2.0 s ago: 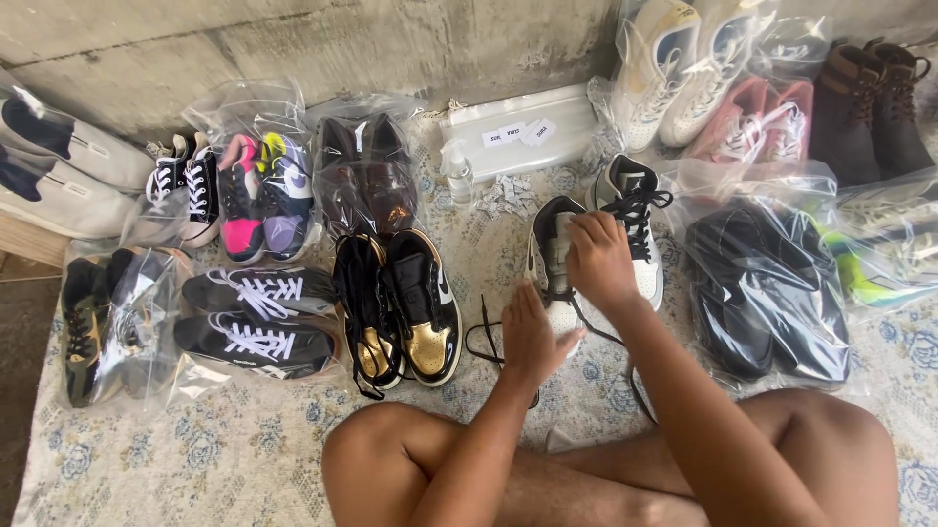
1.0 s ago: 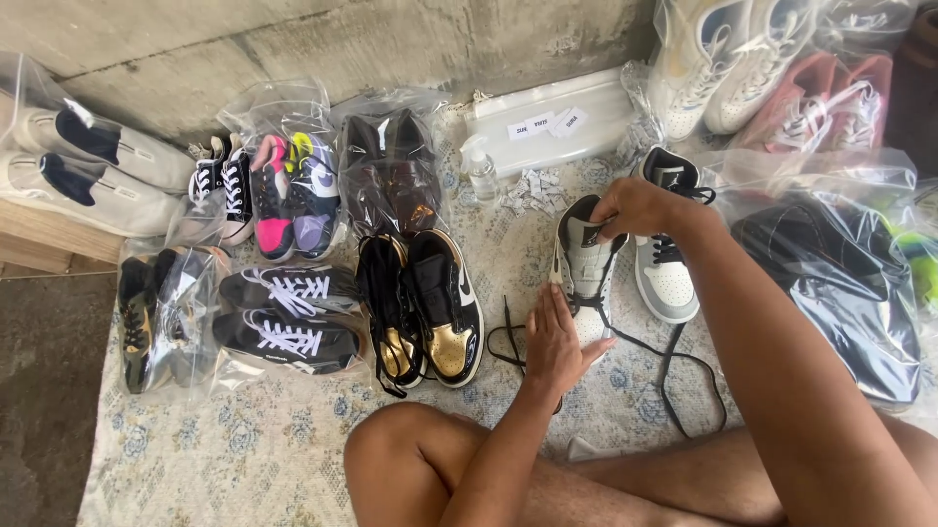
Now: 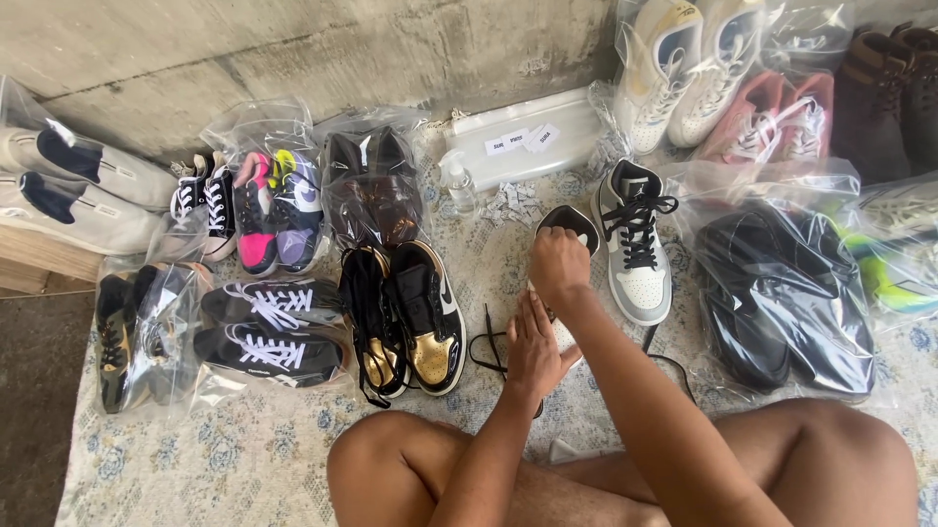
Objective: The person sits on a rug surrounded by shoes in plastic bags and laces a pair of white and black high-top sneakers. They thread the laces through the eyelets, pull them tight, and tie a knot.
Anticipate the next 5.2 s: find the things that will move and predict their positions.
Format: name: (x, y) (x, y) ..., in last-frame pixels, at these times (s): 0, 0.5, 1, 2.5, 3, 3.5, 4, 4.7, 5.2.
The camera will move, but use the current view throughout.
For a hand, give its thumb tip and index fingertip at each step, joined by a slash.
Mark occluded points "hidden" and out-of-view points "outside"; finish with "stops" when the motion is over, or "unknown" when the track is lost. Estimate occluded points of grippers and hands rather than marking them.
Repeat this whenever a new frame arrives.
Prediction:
grey and white high-top sneaker: (563, 281) (544, 281) (561, 303) (540, 283) (555, 303) (505, 284) (501, 296) (524, 310) (508, 321)
left hand: (585, 342)/(535, 294) (501, 276)/(486, 264) (533, 299)/(537, 283) (516, 299)/(512, 273) (536, 313)/(531, 280) (464, 298)/(479, 268) (441, 297)/(480, 269) (468, 294)/(499, 282) (485, 293)/(506, 282)
right hand: (544, 252)/(548, 246) (582, 251)/(585, 253) (603, 263)/(616, 270) (502, 342)/(487, 282) (493, 280)/(516, 222) (504, 399)/(493, 350) (476, 356)/(502, 292) (517, 319)/(528, 245) (543, 455)/(513, 411)

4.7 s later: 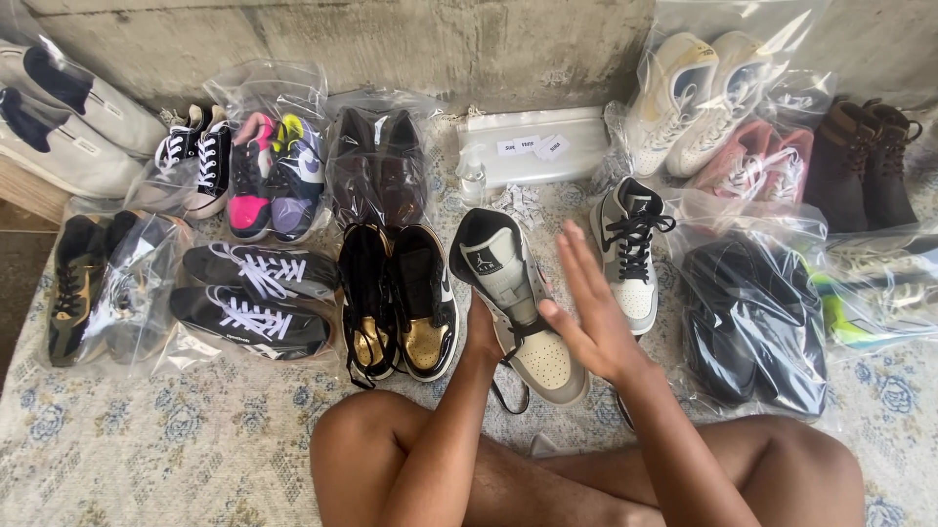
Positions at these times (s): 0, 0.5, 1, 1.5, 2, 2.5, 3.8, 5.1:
grey and white high-top sneaker: (516, 305) (501, 313) (552, 322) (547, 336) (548, 306) (553, 308) (556, 319) (556, 324)
left hand: (464, 282)/(495, 274) (484, 283)/(503, 275) (503, 265)/(527, 250) (577, 310)/(551, 253) (555, 276)/(537, 234) (539, 317)/(555, 274) (544, 286)/(557, 269) (532, 359)/(529, 360)
right hand: (542, 298)/(554, 231) (554, 430)/(523, 389) (571, 323)/(613, 251) (564, 296)/(568, 267) (568, 253)/(553, 232) (568, 321)/(559, 276) (561, 291)/(561, 275) (585, 366)/(578, 356)

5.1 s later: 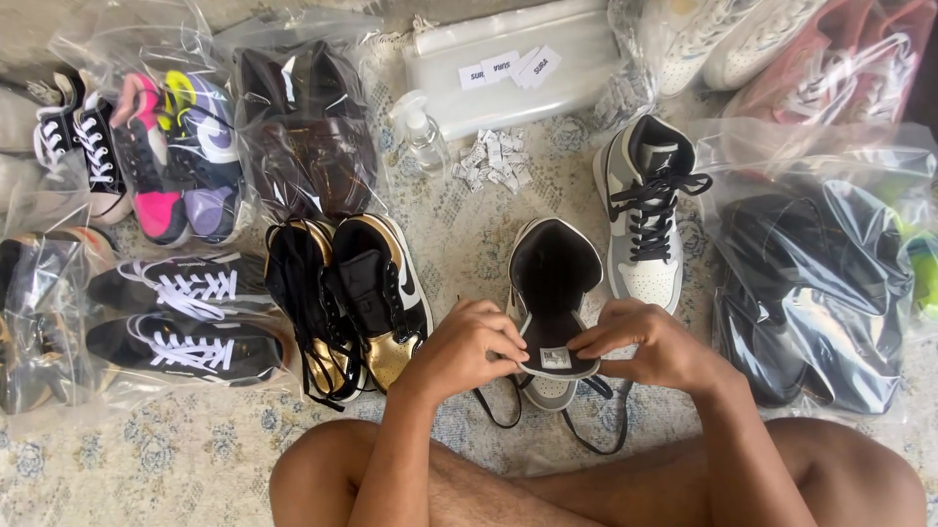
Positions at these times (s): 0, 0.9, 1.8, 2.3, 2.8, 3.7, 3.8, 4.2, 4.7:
grey and white high-top sneaker: (554, 315) (553, 306) (553, 306) (552, 309) (578, 284) (564, 305) (568, 297) (557, 285) (557, 254)
black shoelace: (579, 410) (579, 410) (579, 410) (579, 410) (579, 410) (579, 410) (579, 410) (579, 410) (536, 361)
left hand: (522, 365)/(519, 366) (533, 276)/(534, 272) (524, 257)/(512, 207) (511, 251)/(529, 221) (509, 248)/(481, 207) (499, 254)/(479, 215) (509, 259)/(483, 218) (521, 265)/(519, 237) (537, 322)/(521, 309)
right hand: (588, 369)/(579, 359) (589, 276)/(594, 269) (597, 261)/(607, 227) (513, 310)/(600, 238) (557, 302)/(600, 226) (529, 303)/(589, 251) (531, 289)/(595, 248) (526, 273)/(596, 236) (530, 241)/(600, 203)

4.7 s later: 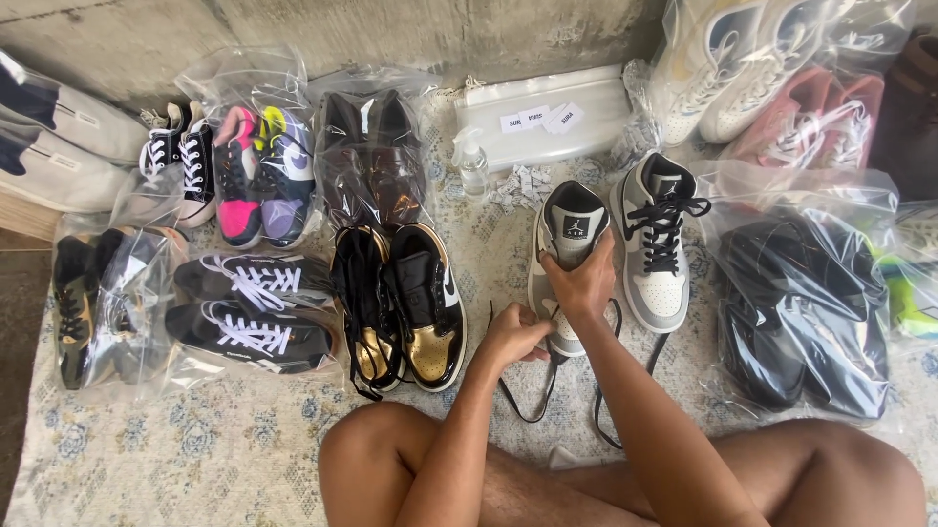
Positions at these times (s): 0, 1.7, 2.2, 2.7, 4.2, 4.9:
black shoelace: (548, 366) (733, 524) outside (627, 393) (582, 301) (582, 303)
left hand: (549, 330)/(533, 323) (543, 344)/(569, 350) outside unknown
right hand: (543, 257)/(604, 226) (797, 313)/(734, 321) outside outside (581, 292)/(574, 290) (579, 298)/(573, 295)

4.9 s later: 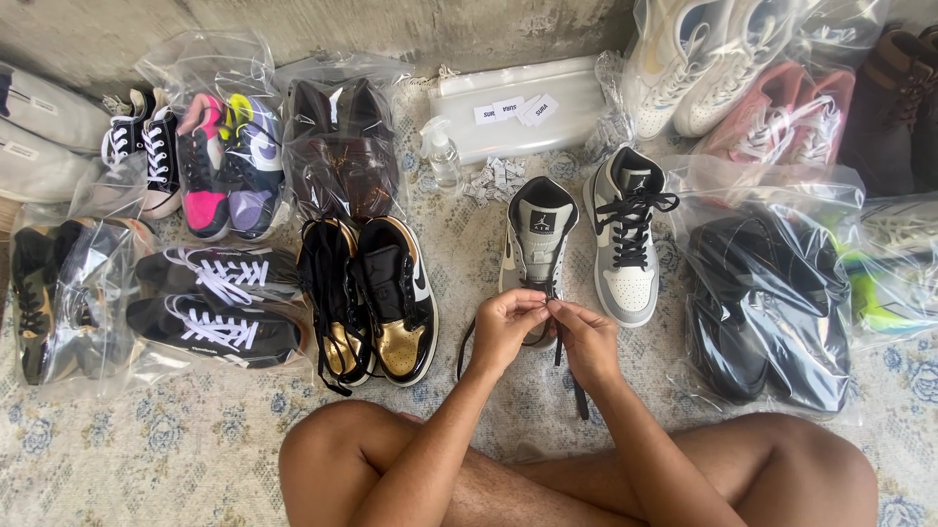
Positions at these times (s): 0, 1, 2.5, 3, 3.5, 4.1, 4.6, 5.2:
black shoelace: (555, 315) (549, 314) (581, 321) (597, 386) (605, 380) (624, 391) (626, 386) (603, 329)
left hand: (550, 314)/(543, 295) (541, 298)/(540, 294) (575, 304)/(575, 301) (613, 317)/(610, 317) (624, 282)/(616, 286) (642, 317)/(640, 315) (653, 307)/(643, 307) (603, 184)/(596, 190)
right hand: (556, 305)/(551, 303) (538, 316)/(538, 311) (567, 318)/(560, 318) (600, 328)/(586, 337) (618, 323)/(599, 335) (632, 324)/(614, 319) (621, 330)/(604, 346) (609, 391)/(589, 409)

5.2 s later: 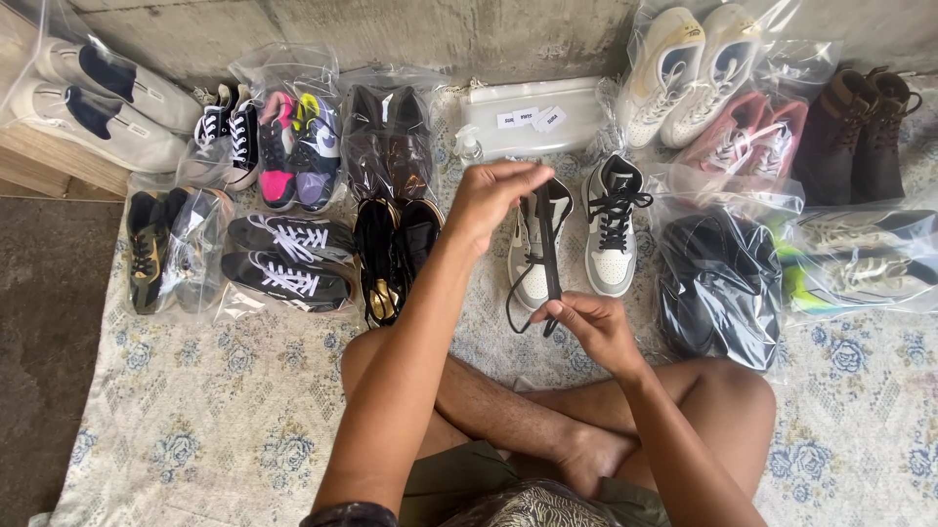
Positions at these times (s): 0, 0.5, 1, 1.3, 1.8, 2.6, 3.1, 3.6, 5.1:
black shoelace: (550, 261) (565, 269) (570, 310) (566, 315) (555, 320) (557, 288) (553, 272) (541, 262) (648, 252)
left hand: (549, 169)/(548, 173) (546, 180)/(543, 176) (558, 252)/(555, 249) (560, 265)/(556, 261) (550, 280)/(548, 277) (555, 265)/(549, 264) (549, 251)/(543, 253) (521, 251)/(522, 253) (549, 300)/(521, 257)
right hand: (554, 304)/(541, 317) (582, 351)/(568, 359) (584, 380)/(572, 381) (576, 382)/(561, 384) (561, 384)/(547, 385) (558, 317)/(545, 323) (554, 287)/(541, 293) (555, 266)/(542, 276) (748, 238)/(733, 240)

